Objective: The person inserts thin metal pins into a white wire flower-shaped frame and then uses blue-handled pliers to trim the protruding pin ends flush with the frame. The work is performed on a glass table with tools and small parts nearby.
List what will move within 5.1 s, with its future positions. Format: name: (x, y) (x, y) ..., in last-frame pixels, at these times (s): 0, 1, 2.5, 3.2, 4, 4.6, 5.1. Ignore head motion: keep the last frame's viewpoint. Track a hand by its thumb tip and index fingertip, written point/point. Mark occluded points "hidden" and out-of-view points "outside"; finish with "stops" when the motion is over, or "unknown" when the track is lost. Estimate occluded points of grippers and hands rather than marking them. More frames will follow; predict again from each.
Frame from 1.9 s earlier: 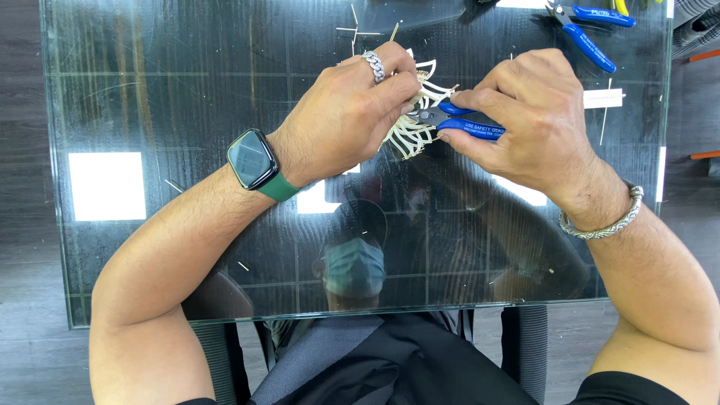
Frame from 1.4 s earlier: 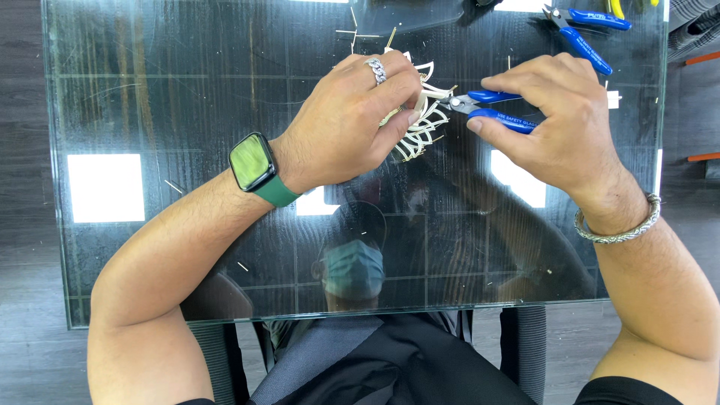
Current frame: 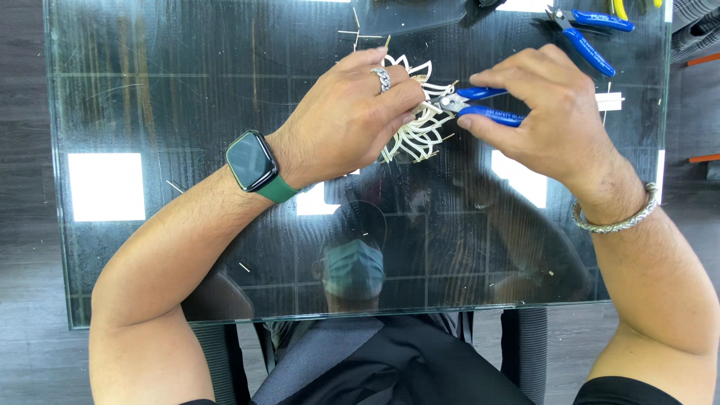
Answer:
white flower-shaped frame: (404, 108) (415, 104) (415, 104) (419, 103) (415, 105) (419, 92) (393, 104)
blue-handled cutting pliers: (471, 105) (486, 152) (462, 153) (465, 151) (442, 158) (465, 149) (475, 138)
left hand: (412, 110)/(409, 107) (433, 132)/(422, 134) (427, 140)/(417, 141) (427, 139)/(420, 139) (399, 143)/(389, 143) (403, 151)/(398, 137) (427, 127)/(421, 127)
right hand: (457, 115)/(472, 82) (472, 161)/(490, 129) (444, 158)/(466, 138) (449, 160)/(466, 134) (427, 166)/(448, 140) (450, 156)/(471, 131) (463, 147)/(483, 123)

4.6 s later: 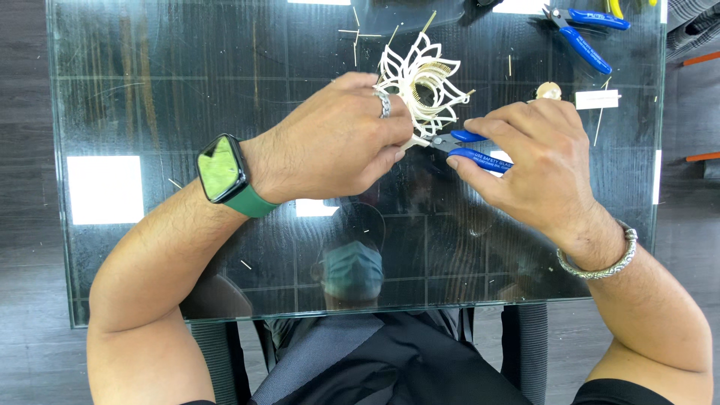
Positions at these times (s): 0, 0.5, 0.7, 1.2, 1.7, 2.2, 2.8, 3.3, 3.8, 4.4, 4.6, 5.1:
white flower-shaped frame: (419, 90) (393, 101) (390, 99) (376, 98) (382, 60) (384, 52) stops
blue-handled cutting pliers: (464, 146) (474, 136) (473, 152) (467, 142) (474, 85) (473, 96) (467, 96) (467, 97) (466, 99) (469, 98) stops
left hand: (403, 148)/(398, 134) (426, 124)/(420, 124) (434, 126)/(424, 133) (417, 111)/(418, 119) (432, 64)/(422, 71) (430, 59)/(423, 68) (431, 66)/(430, 69) stops
right hand: (449, 153)/(469, 128) (462, 144)/(481, 120) (461, 158)/(479, 132) (453, 148)/(476, 125) (462, 97)/(484, 70) (460, 104)/(483, 80) (453, 104)/(476, 78) (453, 105)/(476, 81) (453, 106)/(476, 83) (456, 108)/(480, 81) stops

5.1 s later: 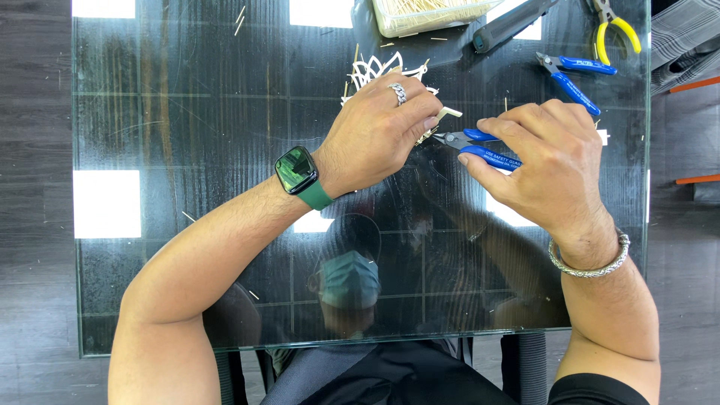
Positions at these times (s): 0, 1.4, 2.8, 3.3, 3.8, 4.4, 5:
white flower-shaped frame: (390, 99) (390, 99) (391, 99) (392, 99) (395, 111) (404, 125) (405, 126)
blue-handled cutting pliers: (471, 143) (466, 143) (466, 143) (467, 143) (476, 121) (469, 128) (454, 136)
left hand: (433, 115)/(431, 116) (433, 117)/(434, 119) (434, 119)/(436, 118) (434, 117)/(434, 119) (405, 90)/(402, 88) (422, 125)/(417, 124) (416, 121)/(410, 119)
right hand: (460, 148)/(481, 127) (455, 147)/(475, 131) (453, 148)/(474, 128) (452, 149)/(476, 129) (465, 127)/(488, 104) (454, 135)/(476, 111) (442, 140)/(461, 118)

